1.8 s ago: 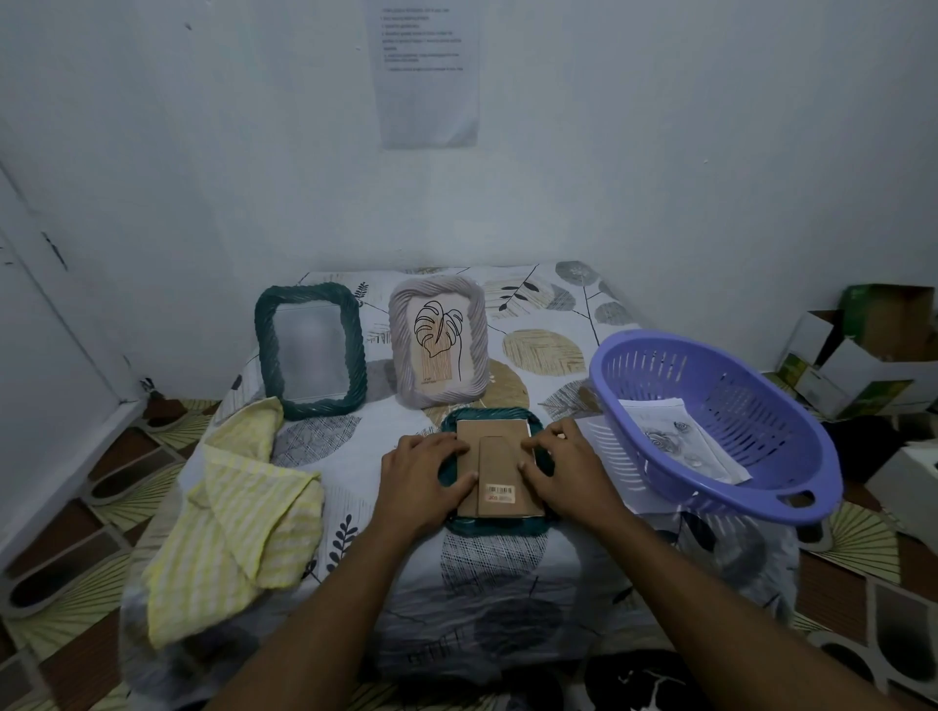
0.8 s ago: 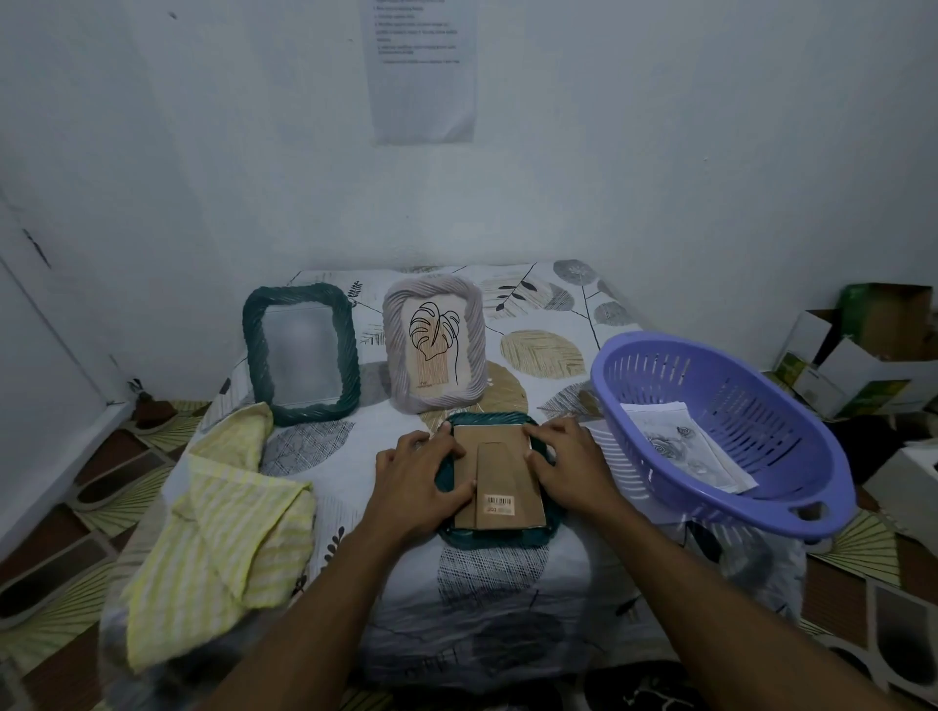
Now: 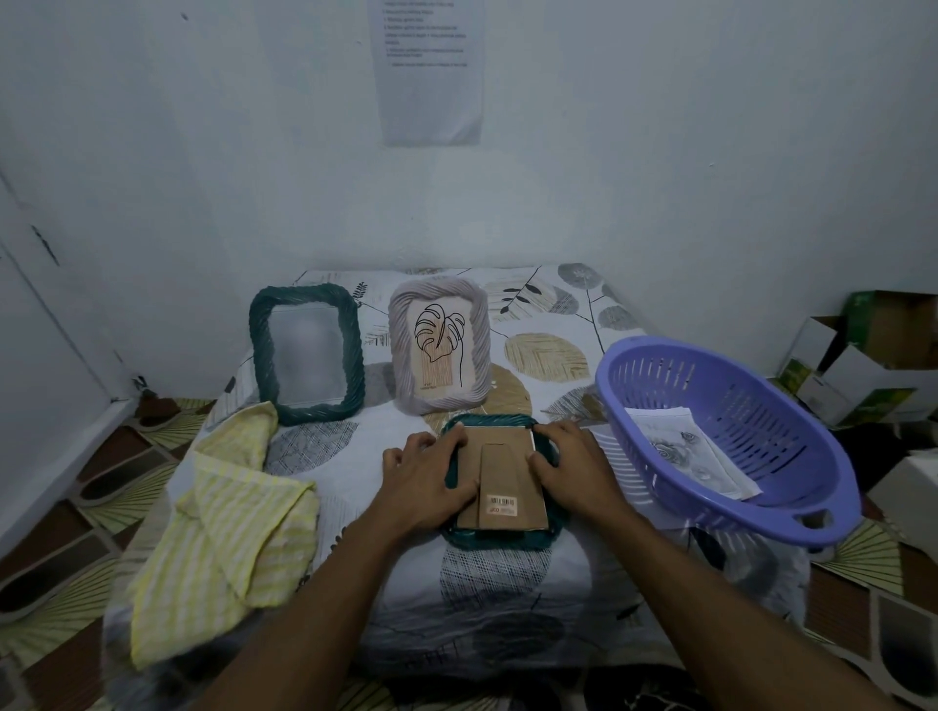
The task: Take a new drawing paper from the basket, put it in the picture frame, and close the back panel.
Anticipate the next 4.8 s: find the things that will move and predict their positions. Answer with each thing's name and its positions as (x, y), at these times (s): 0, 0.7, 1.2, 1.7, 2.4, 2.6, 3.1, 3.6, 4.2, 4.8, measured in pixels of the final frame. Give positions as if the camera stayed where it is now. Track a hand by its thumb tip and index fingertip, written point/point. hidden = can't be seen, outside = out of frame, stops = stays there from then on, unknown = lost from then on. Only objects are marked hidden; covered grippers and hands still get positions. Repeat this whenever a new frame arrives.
left hand: (477, 474)/(467, 432) (467, 525)/(464, 510) (474, 532)/(465, 518) (475, 532)/(466, 506) (474, 531)/(467, 500) (482, 526)/(496, 470) (524, 556)/(517, 483) (526, 557)/(515, 482) (526, 556)/(522, 488) (525, 556)/(523, 486)
right hand: (531, 451)/(535, 424) (541, 526)/(549, 515) (536, 532)/(545, 510) (536, 531)/(538, 497) (535, 533)/(546, 517) (534, 533)/(546, 514) (536, 531)/(545, 512) (541, 527)/(543, 512) (540, 525)/(544, 507) (539, 530)/(539, 505)

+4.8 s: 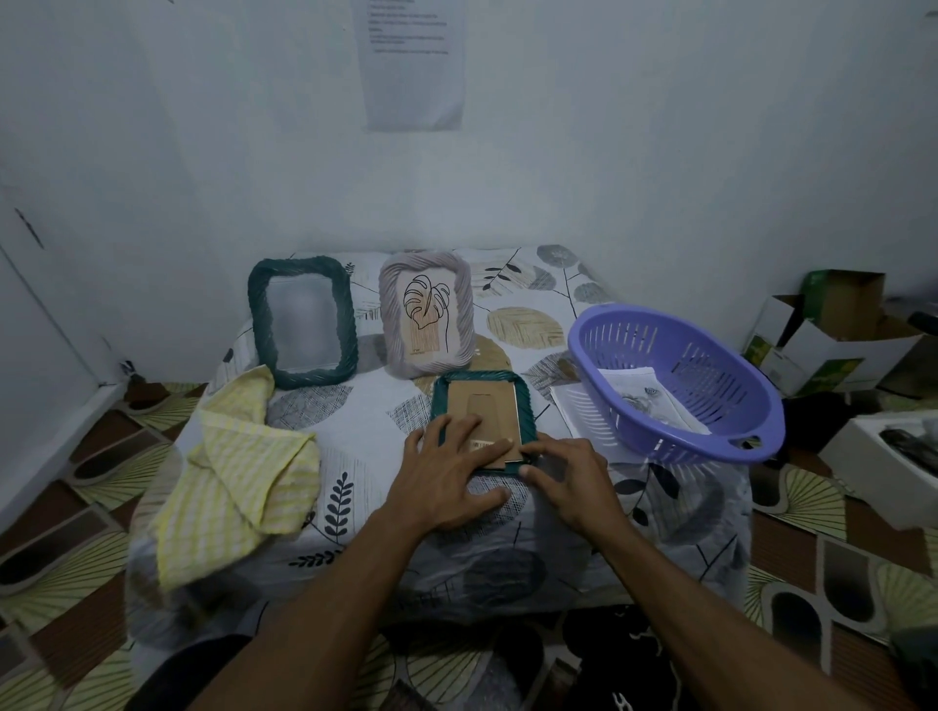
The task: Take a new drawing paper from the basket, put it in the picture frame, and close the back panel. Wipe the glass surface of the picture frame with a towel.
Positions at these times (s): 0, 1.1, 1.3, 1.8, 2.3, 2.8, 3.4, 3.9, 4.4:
green picture frame with cat drawing: (482, 422) (483, 421) (483, 421) (479, 421) (480, 422) (483, 421) (457, 384) (458, 388) (442, 392)
left hand: (506, 487)/(504, 432) (506, 490)/(498, 425) (491, 473)/(463, 401) (447, 472)/(438, 452) (454, 479)/(447, 448) (490, 414)/(476, 397) (448, 377)/(459, 360) (416, 394)/(429, 381) (315, 405)/(300, 396)
right hand: (518, 467)/(518, 447) (517, 471)/(519, 453) (528, 454)/(525, 447) (496, 454)/(488, 435) (499, 454)/(488, 436) (539, 413)/(525, 394) (522, 366)/(524, 351) (507, 375)/(504, 357) (491, 369)/(485, 349)

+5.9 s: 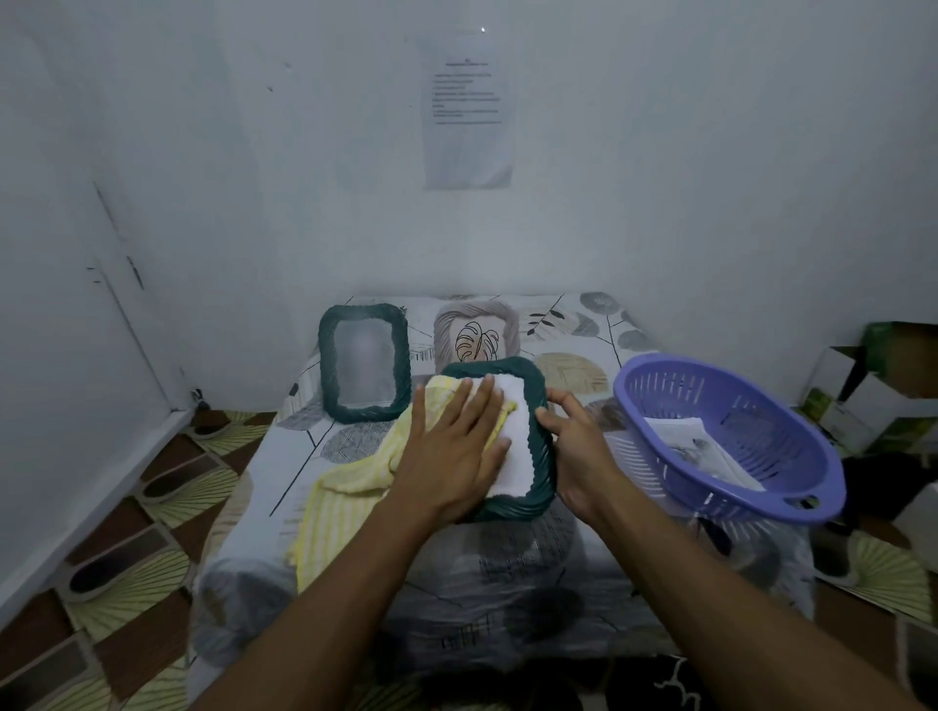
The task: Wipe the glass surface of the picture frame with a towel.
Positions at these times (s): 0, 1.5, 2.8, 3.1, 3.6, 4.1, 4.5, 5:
green picture frame with cat drawing: (498, 438) (503, 429) (502, 432) (529, 411) (515, 437) (523, 426) (513, 421) (529, 426)
yellow checked towel: (384, 476) (404, 483) (414, 504) (417, 519) (413, 483) (436, 493) (436, 543) (432, 572)
left hand: (502, 435)/(497, 384) (505, 460)/(502, 432) (493, 436)/(481, 384) (511, 470)/(506, 424) (527, 422)/(523, 375) (539, 487)/(555, 449) (480, 465)/(480, 417) (473, 552)/(465, 480)
right hand: (537, 411)/(528, 395) (547, 403)/(537, 391) (543, 404)/(534, 388) (575, 387)/(567, 366) (549, 406)/(534, 386) (573, 405)/(559, 387) (562, 392)/(550, 377) (575, 406)/(567, 387)

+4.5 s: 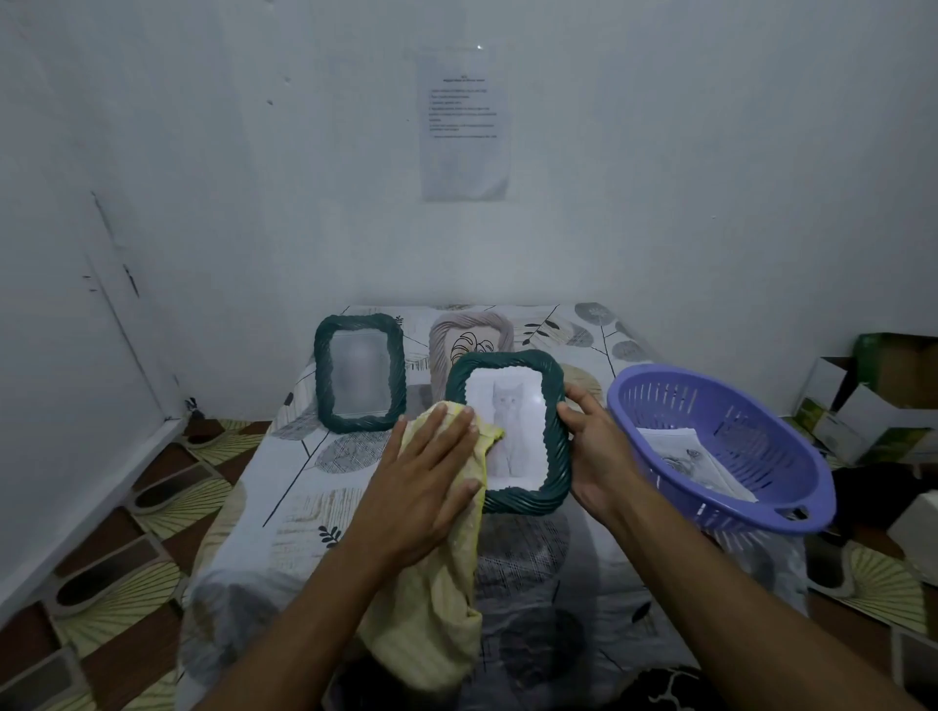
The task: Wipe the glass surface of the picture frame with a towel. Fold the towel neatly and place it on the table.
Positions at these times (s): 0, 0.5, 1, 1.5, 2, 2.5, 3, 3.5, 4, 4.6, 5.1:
green picture frame with cat drawing: (507, 431) (522, 436) (479, 434) (473, 436) (500, 425) (546, 370) (563, 332) (566, 360) stops
yellow checked towel: (429, 554) (426, 584) (353, 476) (357, 496) (328, 498) stops
left hand: (474, 476)/(475, 427) (466, 564)/(459, 490) (327, 403)/(335, 390) (360, 467)/(345, 438) (458, 415)/(472, 416) (482, 408)/(495, 416) (490, 437)/(489, 449) (492, 455)/(487, 439) stops
right hand: (556, 403)/(544, 387) (569, 416)/(561, 397) (532, 409)/(523, 390) (525, 412)/(516, 393) (552, 410)/(539, 402) (591, 337)/(581, 331) (603, 309)/(595, 301) (602, 331)/(591, 327) (603, 336)/(596, 336) (591, 312)/(594, 325) (587, 323)/(595, 306)

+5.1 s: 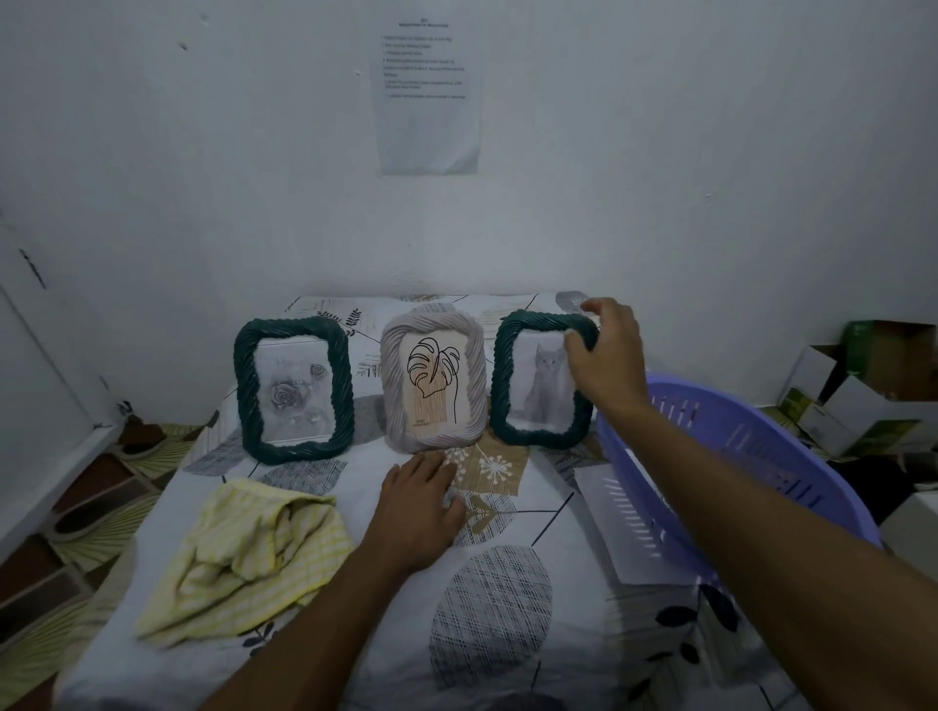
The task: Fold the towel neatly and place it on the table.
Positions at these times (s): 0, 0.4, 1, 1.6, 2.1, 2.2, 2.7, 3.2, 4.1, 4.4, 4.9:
green picture frame with cat drawing: (544, 380) (535, 411) stops
yellow checked towel: (246, 557) (246, 557) (279, 559) (337, 548) (446, 526) (446, 519) (440, 506) (442, 505) (444, 467) (443, 476) (444, 453)
left hand: (461, 495)/(455, 473) (421, 539)/(410, 503) (325, 536)/(324, 485) (327, 473)/(329, 483) (397, 530)/(370, 484) (406, 531)/(378, 494) (330, 456)/(338, 434) (321, 453)/(320, 449) (307, 421)/(304, 391) (305, 420)/(305, 418) (289, 386)/(294, 387)
right hand: (573, 329)/(582, 307) (486, 507)/(485, 470) (474, 533)/(476, 494) (353, 547)/(358, 489) (451, 447)/(454, 451) (463, 449)/(469, 451) (522, 425)/(522, 441) (548, 412)/(550, 399) (566, 386)/(563, 365) (566, 432)/(551, 414) (572, 347)/(564, 367)

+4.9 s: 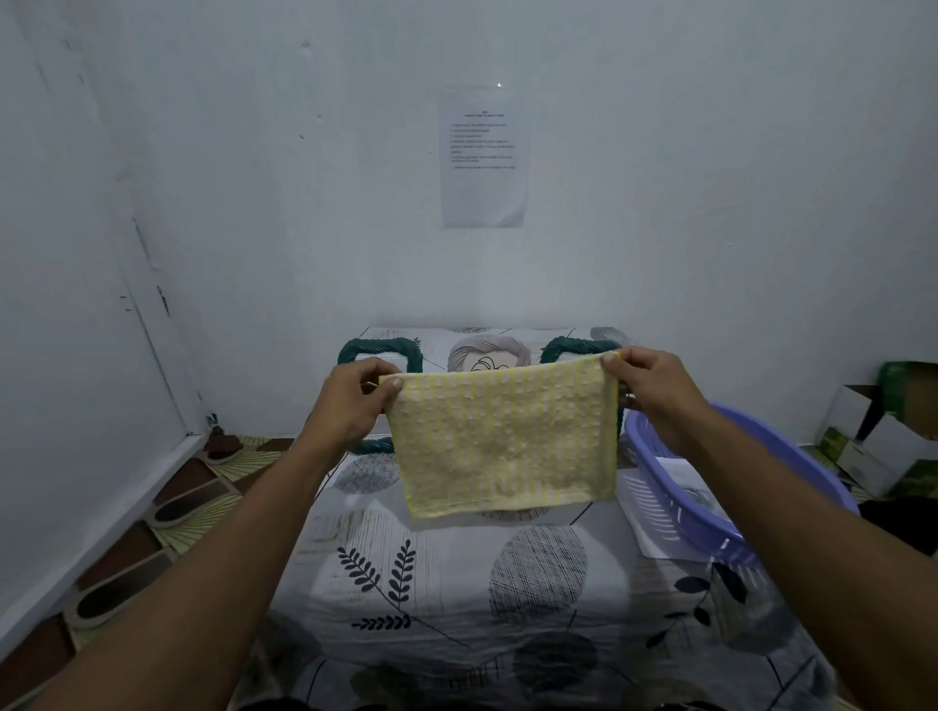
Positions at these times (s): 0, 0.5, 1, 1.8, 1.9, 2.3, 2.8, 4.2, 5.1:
yellow checked towel: (504, 437) (499, 465) (486, 468) (462, 463) (457, 462) (463, 450) (468, 396) (471, 494) (475, 486)
left hand: (397, 380)/(400, 381) (456, 369)/(453, 380) (480, 390)/(491, 382) (438, 386)/(457, 374) (435, 388)/(452, 373) (421, 386)/(440, 378) (416, 359)/(431, 357) (431, 464)/(429, 462) (479, 457)/(480, 453)
right hand: (603, 358)/(596, 372) (535, 378)/(533, 388) (507, 387)/(488, 393) (506, 427)/(507, 401) (504, 437)/(508, 418) (513, 415)/(523, 409) (510, 367)/(510, 363) (499, 466)/(502, 460) (495, 438)/(493, 420)

